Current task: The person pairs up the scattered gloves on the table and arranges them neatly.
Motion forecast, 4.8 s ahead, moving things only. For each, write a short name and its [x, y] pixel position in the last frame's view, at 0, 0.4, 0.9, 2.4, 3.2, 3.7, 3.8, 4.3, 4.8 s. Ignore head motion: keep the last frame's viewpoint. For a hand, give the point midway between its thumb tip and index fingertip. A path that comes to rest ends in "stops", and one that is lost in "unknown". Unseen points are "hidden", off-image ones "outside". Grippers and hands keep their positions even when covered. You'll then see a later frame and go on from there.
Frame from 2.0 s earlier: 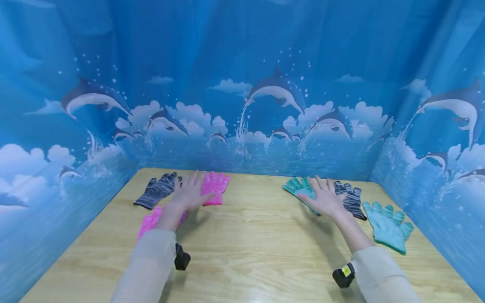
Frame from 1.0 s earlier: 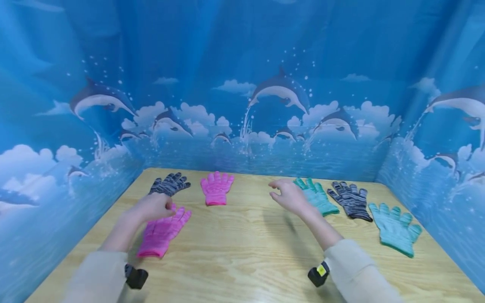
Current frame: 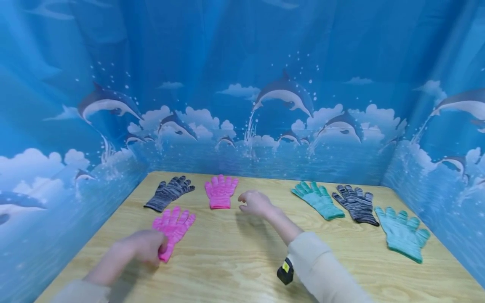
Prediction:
pink knit glove: [172, 231] [172, 228] [172, 226] [186, 219] [185, 227] [186, 229] [185, 229] [184, 231] [181, 237]
left hand: [155, 260] [159, 258] [158, 244] [173, 231] [175, 246] [177, 256] [178, 259] [177, 262] [180, 258]
right hand: [238, 204] [233, 208] [228, 208] [225, 204] [223, 210] [227, 215] [227, 216] [229, 217] [231, 212]

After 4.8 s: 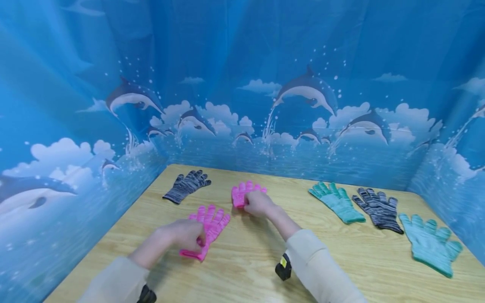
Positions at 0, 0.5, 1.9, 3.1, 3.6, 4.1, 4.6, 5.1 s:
pink knit glove: [243, 194] [239, 195] [213, 200] [203, 216] [202, 224] stops
left hand: [197, 251] [199, 253] [191, 216] [190, 219] [185, 226] stops
right hand: [246, 209] [244, 204] [222, 205] [200, 230] [192, 250] [189, 250] [192, 256] [191, 256]

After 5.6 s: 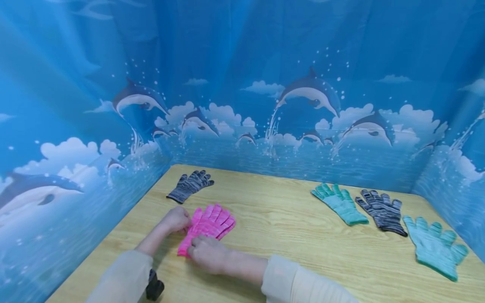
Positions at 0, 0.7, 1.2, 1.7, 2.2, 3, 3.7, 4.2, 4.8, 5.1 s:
left hand: [188, 227] [186, 227] [193, 219] [193, 229] [193, 231] [194, 232] [210, 238] [210, 244] stops
right hand: [191, 258] [196, 257] [210, 234] [219, 224] [218, 227] [221, 231] [224, 224] [224, 224] [220, 220] [219, 219]

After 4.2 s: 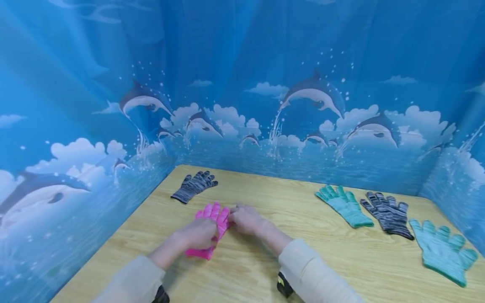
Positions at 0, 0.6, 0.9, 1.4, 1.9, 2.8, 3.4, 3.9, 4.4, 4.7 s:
pink knit glove: [216, 224] [215, 223] [215, 224] [208, 233] stops
left hand: [214, 244] [217, 244] [217, 245] [212, 223] [212, 219] [210, 208] [206, 206] [208, 206] [205, 215] [203, 211]
right hand: [227, 224] [223, 220] [222, 219] [220, 221] [217, 217] [216, 223] stops

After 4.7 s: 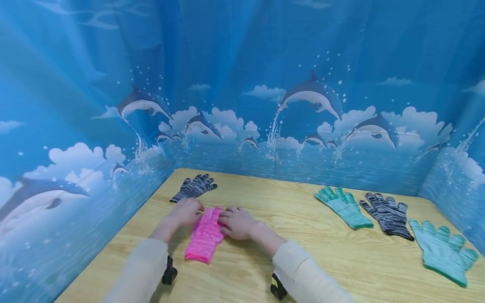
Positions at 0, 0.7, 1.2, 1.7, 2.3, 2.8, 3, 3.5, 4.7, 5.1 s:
left hand: [202, 214] [193, 223] [193, 221] [213, 220] [214, 223] [207, 220] [204, 220] stops
right hand: [217, 225] [216, 228] [219, 223] [224, 224] [225, 224] [222, 224] [218, 223] [215, 226] [217, 214] [215, 215]

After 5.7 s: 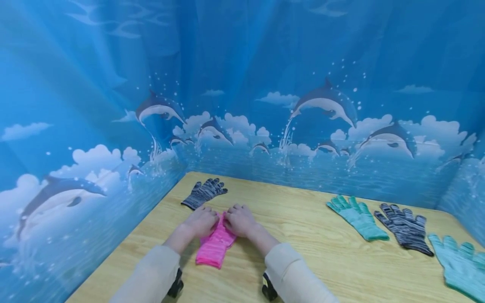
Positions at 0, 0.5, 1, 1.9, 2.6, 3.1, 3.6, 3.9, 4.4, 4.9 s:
black and gray striped glove: [204, 193] [204, 193] [204, 193] [204, 193] [204, 193] [206, 191] [205, 193] [204, 193] [212, 189] [233, 181]
left hand: [216, 224] [216, 224] [216, 224] [213, 214] [198, 205] [196, 208] [191, 213] [191, 212] [200, 194] [219, 174]
right hand: [224, 220] [223, 222] [224, 224] [228, 219] [265, 226] [296, 234] [306, 234] [313, 231] [342, 228] [369, 232]

